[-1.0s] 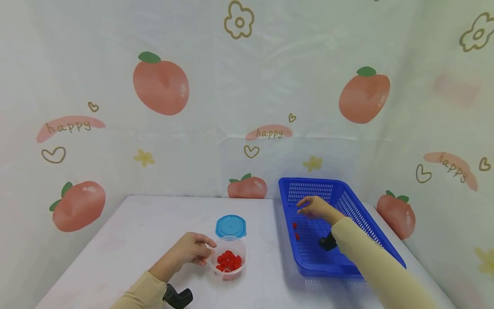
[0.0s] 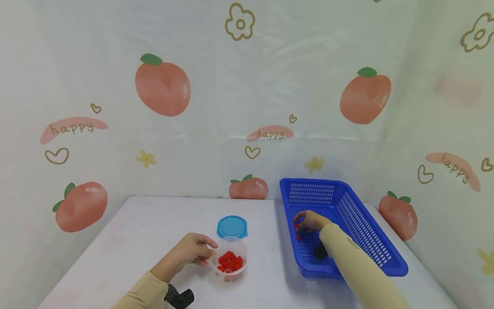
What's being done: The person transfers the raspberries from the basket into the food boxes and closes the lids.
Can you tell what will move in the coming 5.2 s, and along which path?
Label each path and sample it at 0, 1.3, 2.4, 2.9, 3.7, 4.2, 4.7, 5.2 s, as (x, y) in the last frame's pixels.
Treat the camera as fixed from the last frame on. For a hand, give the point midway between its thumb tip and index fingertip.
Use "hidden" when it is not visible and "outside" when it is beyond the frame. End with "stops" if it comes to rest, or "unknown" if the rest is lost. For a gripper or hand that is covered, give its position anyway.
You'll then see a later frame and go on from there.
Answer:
red raspberry: (296, 226) (297, 209) (277, 200) (255, 226) (246, 248) (245, 249) (242, 254) (242, 254)
right hand: (295, 230) (294, 213) (274, 203) (249, 230) (240, 251) (239, 253) (238, 253) (242, 247)

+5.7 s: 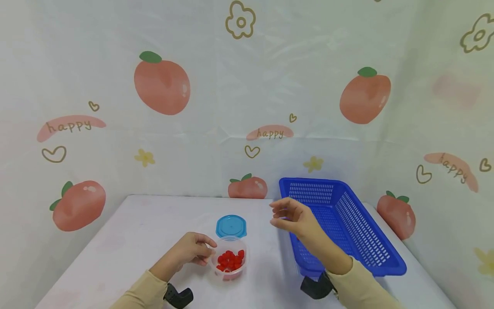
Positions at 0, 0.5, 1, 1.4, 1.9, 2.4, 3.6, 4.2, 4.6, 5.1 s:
red raspberry: (298, 237) (298, 237) (298, 237) (298, 237) (298, 235) (298, 235) (295, 204) (269, 210) (250, 232) (243, 246)
right hand: (268, 216) (298, 184) (296, 205) (294, 233) (297, 241) (298, 241) (290, 208) (263, 213) (244, 234) (237, 249)

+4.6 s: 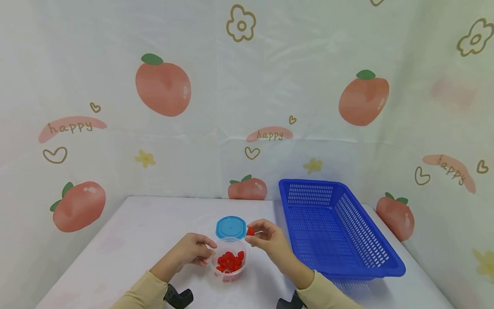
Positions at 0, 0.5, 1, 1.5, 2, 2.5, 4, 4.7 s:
red raspberry: (250, 233) (243, 246) (242, 249) (241, 249) hidden hidden hidden hidden
left hand: (211, 253) (211, 253) (212, 253) (212, 252) (212, 252) (213, 250) (211, 212) (216, 217)
right hand: (244, 234) (237, 250) (236, 252) (236, 253) (235, 254) (237, 245) (245, 207) (243, 217)

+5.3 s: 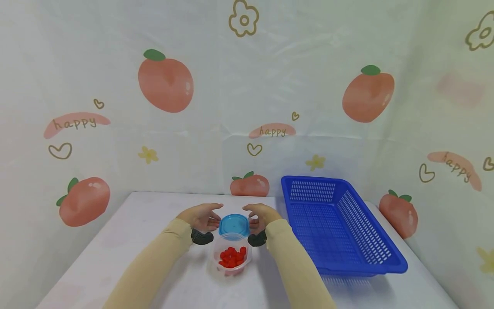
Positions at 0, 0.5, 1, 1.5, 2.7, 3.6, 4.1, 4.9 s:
round translucent blue lid: (234, 226) (234, 225) (232, 221) (232, 213) (236, 218) (233, 224) (232, 235) (231, 246)
left hand: (218, 215) (218, 215) (216, 217) (217, 210) (217, 224) (216, 223) (216, 232) (216, 244)
right hand: (244, 214) (244, 216) (243, 213) (242, 209) (249, 219) (247, 222) (245, 233) (243, 247)

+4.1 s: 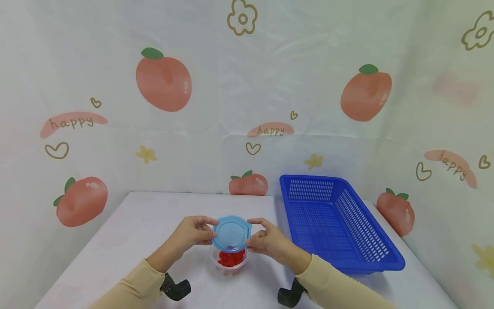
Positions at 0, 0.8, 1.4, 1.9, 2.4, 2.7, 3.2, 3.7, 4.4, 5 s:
round translucent blue lid: (231, 234) (230, 245) (231, 247) stops
left hand: (215, 231) (215, 243) (215, 247) (214, 244) (214, 241) (214, 243) (215, 243) (215, 242) (214, 243) (214, 247)
right hand: (244, 232) (243, 246) (243, 248) (243, 248) (242, 246) stops

